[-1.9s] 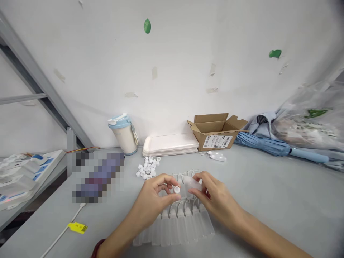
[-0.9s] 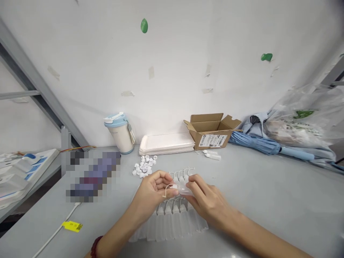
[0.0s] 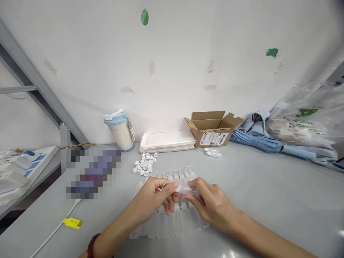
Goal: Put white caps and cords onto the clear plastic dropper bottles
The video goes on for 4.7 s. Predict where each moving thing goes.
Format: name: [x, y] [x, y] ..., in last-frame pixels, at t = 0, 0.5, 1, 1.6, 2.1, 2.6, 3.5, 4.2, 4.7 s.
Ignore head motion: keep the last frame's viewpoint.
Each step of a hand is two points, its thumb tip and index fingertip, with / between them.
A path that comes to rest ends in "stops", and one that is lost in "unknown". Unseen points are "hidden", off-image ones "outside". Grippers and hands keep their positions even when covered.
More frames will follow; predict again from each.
clear plastic dropper bottle: [185, 186] [185, 187] [188, 187] [185, 190] [198, 171] [198, 170] [183, 175] [180, 177] [183, 181]
small white cap: [176, 186] [177, 187] [178, 187] [176, 191] [190, 171] [189, 168] [173, 175] [173, 178] [174, 182]
left hand: [179, 182]/[178, 200] [180, 186]/[181, 201] [181, 189]/[182, 192] [173, 179]/[173, 196] [142, 162]/[141, 173] [161, 160]/[162, 164] [176, 176]/[174, 180] [175, 174]/[172, 189] [177, 180]/[177, 184]
right hand: [189, 194]/[189, 189] [189, 195]/[188, 188] [189, 192]/[188, 189] [189, 196]/[188, 188] [202, 182]/[199, 177] [195, 168]/[195, 168] [180, 172]/[180, 174] [180, 173]/[179, 173] [181, 170]/[185, 180]

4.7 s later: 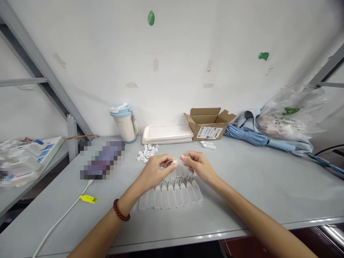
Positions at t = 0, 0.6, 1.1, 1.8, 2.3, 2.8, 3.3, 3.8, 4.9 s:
clear plastic dropper bottle: [183, 161] [208, 145] [207, 145] [209, 145] [208, 145] [209, 147] stops
small white cap: [176, 162] [203, 144] [202, 143] [204, 145] [203, 145] [205, 148] stops
clear plastic dropper bottle: [193, 167] [193, 167] [193, 167] [193, 167] [193, 167] [193, 167] [196, 162] [185, 159] [183, 163]
small white cap: hidden hidden hidden hidden [157, 152] [155, 153] [163, 152] [172, 155] [176, 161]
left hand: [177, 163]/[177, 166] [146, 155]/[149, 156] [149, 157]/[151, 158] [155, 150]/[158, 152] [158, 151]/[159, 151] [156, 152]/[157, 153] [164, 151]/[163, 150] [172, 155]/[172, 153] [178, 162]/[176, 153]
right hand: [181, 154]/[184, 164] [206, 144]/[206, 145] [205, 145]/[206, 144] [208, 148]/[210, 147] [212, 148]/[214, 147] [193, 160]/[201, 167] [195, 162]/[203, 167] [187, 162]/[186, 167] [188, 158]/[187, 161]

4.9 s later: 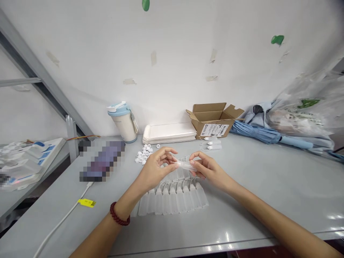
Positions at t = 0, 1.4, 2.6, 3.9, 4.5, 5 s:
clear plastic dropper bottle: [185, 166] [189, 178] [178, 149] [179, 163] [180, 164] [180, 167]
small white cap: [177, 164] [180, 187] [172, 150] [172, 163] [172, 163] [174, 167]
left hand: [180, 165]/[178, 155] [181, 186]/[173, 168] [177, 145]/[172, 157] [174, 165]/[176, 165] [174, 161]/[173, 175] [176, 170]/[176, 174]
right hand: [191, 160]/[191, 163] [191, 166]/[191, 171] [184, 145]/[187, 156] [185, 160]/[188, 172] [186, 168]/[181, 163] [186, 163]/[187, 173]

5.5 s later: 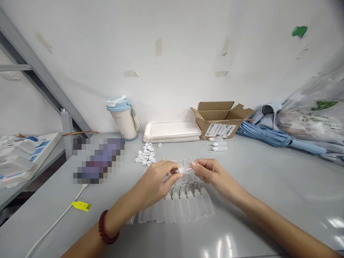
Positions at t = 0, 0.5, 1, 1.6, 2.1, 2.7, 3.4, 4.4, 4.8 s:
clear plastic dropper bottle: [187, 170] [221, 142] [223, 144] [225, 144] [222, 146] stops
small white cap: [181, 170] [215, 142] [216, 143] stops
clear plastic dropper bottle: hidden [195, 171] [195, 171] [195, 171] [195, 171] [197, 165] [185, 170] [190, 178] [189, 178]
small white cap: hidden hidden hidden [152, 156] [154, 151] [159, 155] [178, 167] [183, 174] [182, 176]
left hand: [178, 171]/[179, 172] [148, 161]/[152, 162] [151, 161]/[154, 160] [152, 158]/[153, 155] [156, 153]/[154, 150] [161, 155]/[160, 153] [179, 170]/[180, 167] [184, 175]/[186, 175] [184, 177]/[188, 179]
right hand: [193, 160]/[202, 175] [222, 142]/[220, 142] [224, 149]/[221, 147] [223, 150]/[221, 147] [205, 162]/[204, 162] [198, 168]/[193, 170] [195, 183]/[189, 187] [194, 178]/[199, 179] [194, 178]/[198, 178]

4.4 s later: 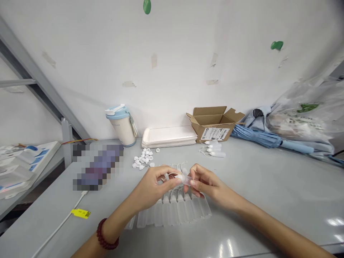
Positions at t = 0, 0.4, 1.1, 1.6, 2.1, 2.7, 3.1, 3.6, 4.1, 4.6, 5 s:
clear plastic dropper bottle: [187, 181] [185, 181] [186, 174] [187, 173] [186, 176] [188, 172] [188, 177] [188, 178] [209, 145] [217, 143] [216, 143]
small white cap: [180, 178] [179, 179] [177, 174] [178, 173] [178, 175] [178, 172] [179, 177] [181, 179] [202, 145] [210, 142] [208, 143]
left hand: [180, 178]/[183, 178] [181, 180]/[184, 182] [178, 172]/[176, 184] [179, 173]/[177, 183] [177, 178]/[178, 182] [176, 171]/[177, 188] [179, 174]/[179, 191] [179, 181]/[179, 186] [160, 163]/[162, 162] [154, 163]/[157, 164] [152, 164]/[156, 163]
right hand: [190, 180]/[195, 181] [189, 181]/[194, 181] [190, 177]/[186, 174] [192, 171]/[185, 174] [193, 172]/[196, 189] [195, 175]/[192, 181] [196, 174]/[196, 187] [195, 170]/[205, 185] [216, 144]/[218, 157] [221, 141]/[218, 140] [220, 143]/[218, 137]

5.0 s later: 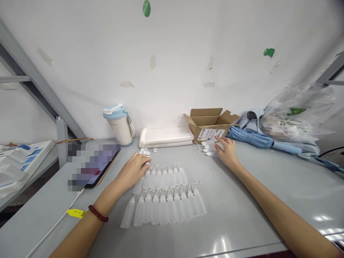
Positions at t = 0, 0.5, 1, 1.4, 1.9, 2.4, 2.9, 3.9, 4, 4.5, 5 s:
clear plastic dropper bottle: [183, 176] [183, 176] [191, 164] [191, 162] [187, 164] [185, 169] [179, 176] [181, 176] [182, 175] [182, 180] [183, 177]
small white cap: hidden [152, 161] [157, 164] [165, 169] [173, 191] [175, 190] [170, 169] [175, 174] [175, 173] [176, 178] [176, 175]
left hand: [149, 163]/[153, 163] [153, 162]/[156, 160] [160, 164]/[160, 160] [169, 171]/[167, 170] [172, 183]/[174, 185] [175, 184]/[177, 190] [169, 165]/[170, 170] [176, 173]/[177, 177] [176, 174]/[178, 176] [176, 177]/[176, 185] [176, 173]/[175, 185]
right hand: [215, 143]/[214, 138] [190, 181]/[181, 177] [193, 167]/[187, 168] [193, 167]/[189, 168] [190, 171]/[187, 172] [189, 174]/[185, 175] [186, 182]/[185, 184] [187, 175]/[188, 179] [188, 174]/[189, 179] [187, 178]/[187, 180] [188, 174]/[190, 177]

